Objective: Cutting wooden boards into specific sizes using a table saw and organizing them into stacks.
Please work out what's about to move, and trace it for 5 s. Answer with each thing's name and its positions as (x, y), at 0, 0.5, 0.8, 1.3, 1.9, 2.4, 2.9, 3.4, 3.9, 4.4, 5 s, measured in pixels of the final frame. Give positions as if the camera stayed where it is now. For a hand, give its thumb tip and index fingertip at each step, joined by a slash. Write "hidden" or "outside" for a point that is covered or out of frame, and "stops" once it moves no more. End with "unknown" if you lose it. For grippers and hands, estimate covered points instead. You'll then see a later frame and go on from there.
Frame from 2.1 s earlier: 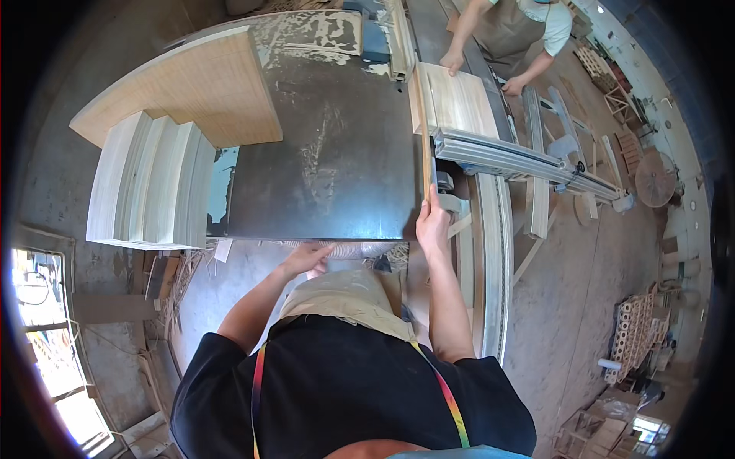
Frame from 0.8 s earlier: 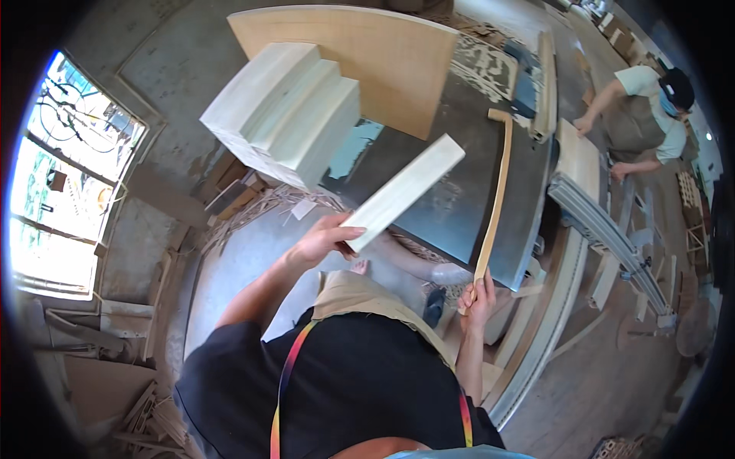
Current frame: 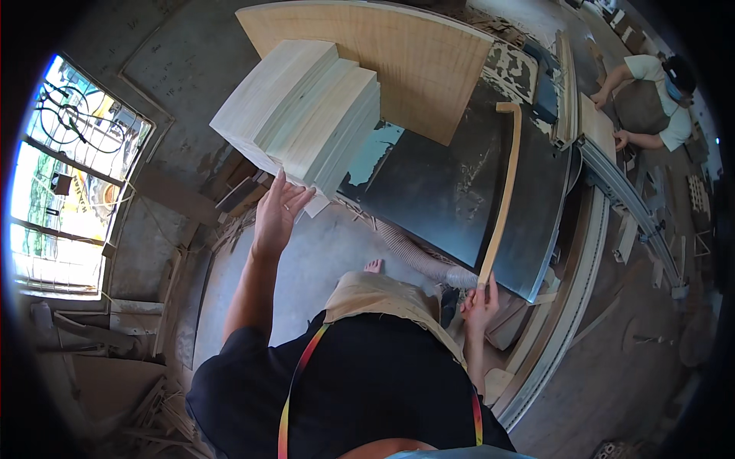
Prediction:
long hooked wooden push stick: (508, 195) (560, 189) (580, 172) (566, 136) (555, 186) (530, 263) (559, 220) (484, 189) (474, 178) (502, 190) (576, 178)
pale cut wood strip: (331, 123) (329, 101) stops
pale cut wood strip: hidden hidden hidden (560, 116) (563, 152) (558, 230) (518, 236) (354, 164) (293, 119) (303, 99) (312, 94)
left hand: (279, 173)/(304, 183) (309, 137)/(313, 169) (303, 179)/(318, 196) (338, 218)/(340, 235) (406, 227)/(400, 239) (516, 261)/(512, 277) (494, 260)/(490, 264) (306, 215)/(320, 210) (248, 159)/(265, 159) (264, 141)/(276, 170) (277, 118)/(279, 156)
right hand: (482, 287)/(491, 272) (529, 277)/(539, 264) (556, 243)/(566, 229) (564, 177)/(569, 167) (534, 244)/(545, 231) (486, 345)/(503, 334) (517, 323)/(529, 309) (471, 266)/(474, 253) (463, 258)/(468, 245) (480, 281)/(489, 265) (556, 243)/(566, 231)

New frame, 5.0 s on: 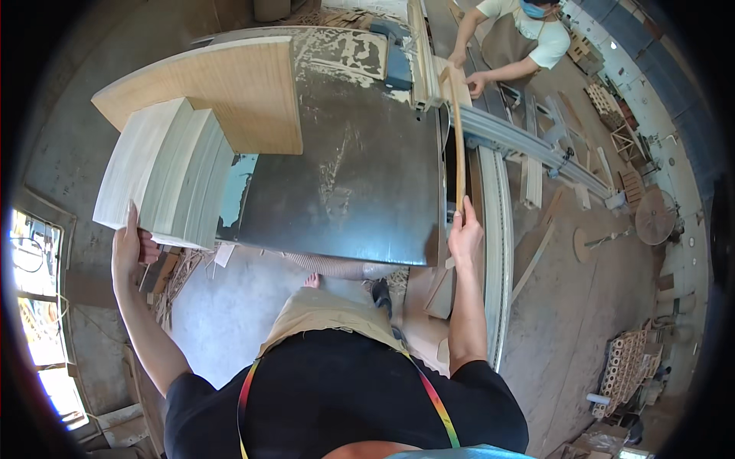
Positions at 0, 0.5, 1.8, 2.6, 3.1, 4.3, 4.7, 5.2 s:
long hooked wooden push stick: (459, 142) (441, 129) (448, 228) (375, 183) (376, 187) (436, 98) (434, 113) (437, 141)
pale cut wood strip: hidden (431, 102) (430, 223) (214, 212) (170, 188) (163, 146) stops
pale cut wood strip: hidden hidden hidden hidden hidden hidden (423, 91) (433, 110)
left hand: (131, 205)/(146, 240) (121, 242)/(146, 249) (427, 257)/(430, 267) (189, 284)/(203, 276) (139, 250)/(157, 248) (148, 214)/(164, 238) (143, 218)/(162, 243) (231, 258)/(233, 288)
right hand: (459, 217)/(466, 201) (446, 177)/(450, 162) (430, 347)/(441, 332) (394, 272)/(393, 257) (397, 277)/(396, 261) (444, 158)/(447, 140) (443, 157)/(445, 143) (436, 198)/(441, 181)

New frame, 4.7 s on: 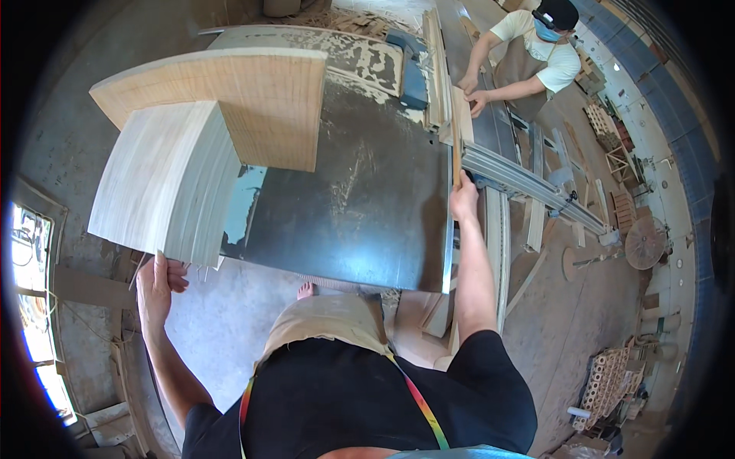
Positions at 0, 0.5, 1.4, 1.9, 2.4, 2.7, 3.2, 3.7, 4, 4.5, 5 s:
long hooked wooden push stick: (456, 142) (458, 173) (450, 255) (474, 231) (382, 205) (375, 199) (377, 204) (376, 198) (380, 194) (388, 191) (382, 183)
pale cut wood strip: (448, 118) (458, 141) (458, 217) (433, 245) (279, 246) (236, 235) (236, 206) (238, 199) stops
left hand: (157, 246)/(178, 270) (252, 284)/(252, 312) (423, 270)/(420, 289) (414, 279)/(411, 286) (259, 297)/(265, 299) (224, 284)/(233, 284) (215, 253)/(226, 257) (216, 261)/(229, 262) (259, 286)/(265, 291) (268, 294)/(268, 300) (264, 305)/(263, 312)
right hand: (460, 188)/(463, 173) (450, 228)/(456, 211) (421, 355)/(434, 338) (444, 338)/(456, 322) (395, 291)/(396, 274) (392, 288)/(393, 271) (392, 298)/(395, 279) (391, 295)/(394, 277) (393, 294)/(396, 276) (397, 278)/(399, 261) (385, 264)/(388, 248)

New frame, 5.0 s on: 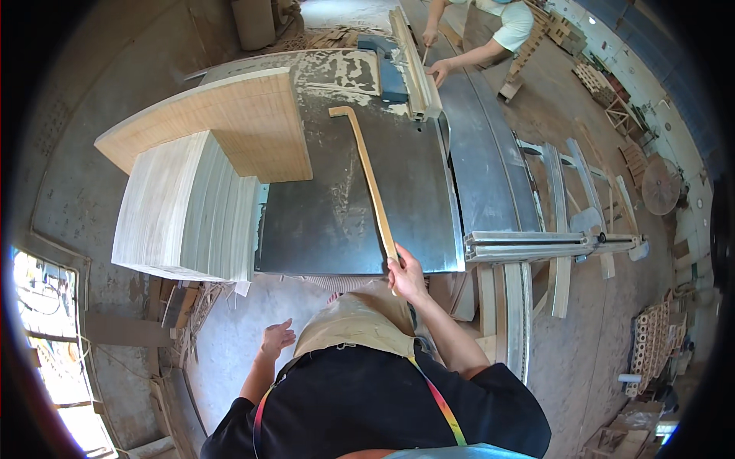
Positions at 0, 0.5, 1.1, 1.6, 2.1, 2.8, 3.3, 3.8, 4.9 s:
long hooked wooden push stick: (372, 184) (369, 167) (371, 182) stops
pale cut wood strip: (432, 94) (432, 94) (432, 94) (432, 94) (432, 94) (432, 144) (435, 195) (445, 258) (226, 251)
left hand: (288, 321)/(289, 329) (293, 312)/(293, 320) (300, 307)/(299, 315) (305, 309)/(301, 316) (301, 311)/(298, 319) (291, 310)/(291, 319) (355, 301)/(346, 304) (435, 297)/(433, 291) (225, 304)/(235, 306)
right hand: (391, 260)/(393, 245) (392, 252)/(394, 234) (408, 251)/(411, 238) (412, 251)/(412, 240) (414, 249)/(413, 238) (443, 198)/(451, 177) (434, 251)/(442, 225) (439, 296)/(441, 279) (240, 257)/(244, 249)

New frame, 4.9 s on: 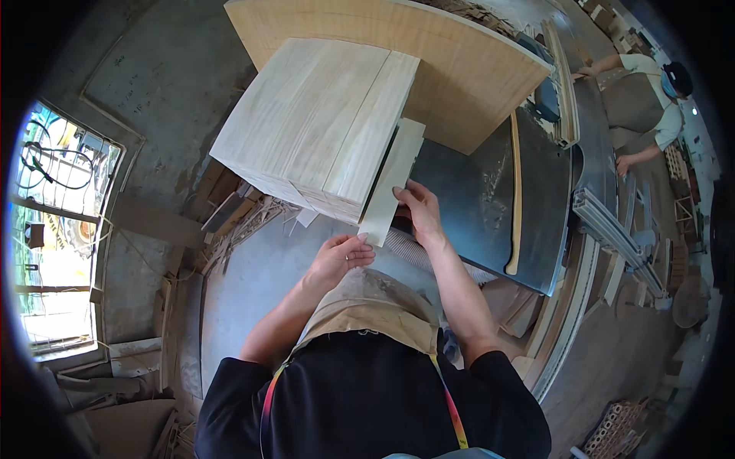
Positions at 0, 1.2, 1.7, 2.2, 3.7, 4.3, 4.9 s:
pale cut wood strip: (392, 181) (410, 169) stops
left hand: (361, 239)/(366, 245) (375, 238)/(378, 237) (315, 246)/(322, 246) (270, 244)/(280, 246) (288, 230)/(293, 233) (279, 240)/(287, 241) (295, 251)/(304, 253)
right hand: (399, 193)/(397, 186) (473, 160)/(461, 162) (378, 411)/(352, 401) (156, 369)/(166, 376) (95, 339)/(132, 352) (428, 213)/(425, 231) (370, 301)/(374, 300)

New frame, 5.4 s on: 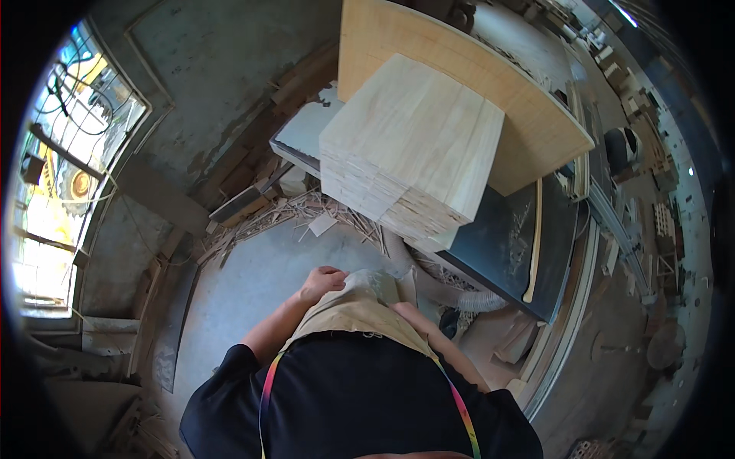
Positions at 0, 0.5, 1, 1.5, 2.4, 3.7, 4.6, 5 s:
left hand: (342, 274)/(345, 278) (266, 340)/(267, 348) (272, 324)/(272, 334) (314, 352)/(307, 360) (339, 346)/(332, 343) (300, 336)/(298, 347) (342, 315)/(337, 320) (399, 306)/(392, 314)
right hand: (389, 314)/(389, 313) (372, 328)/(372, 328) (350, 346)/(349, 342) (396, 367)/(395, 365) (416, 355)/(413, 355) (392, 331)/(391, 335) (430, 356)/(427, 360) (455, 378)/(452, 380)

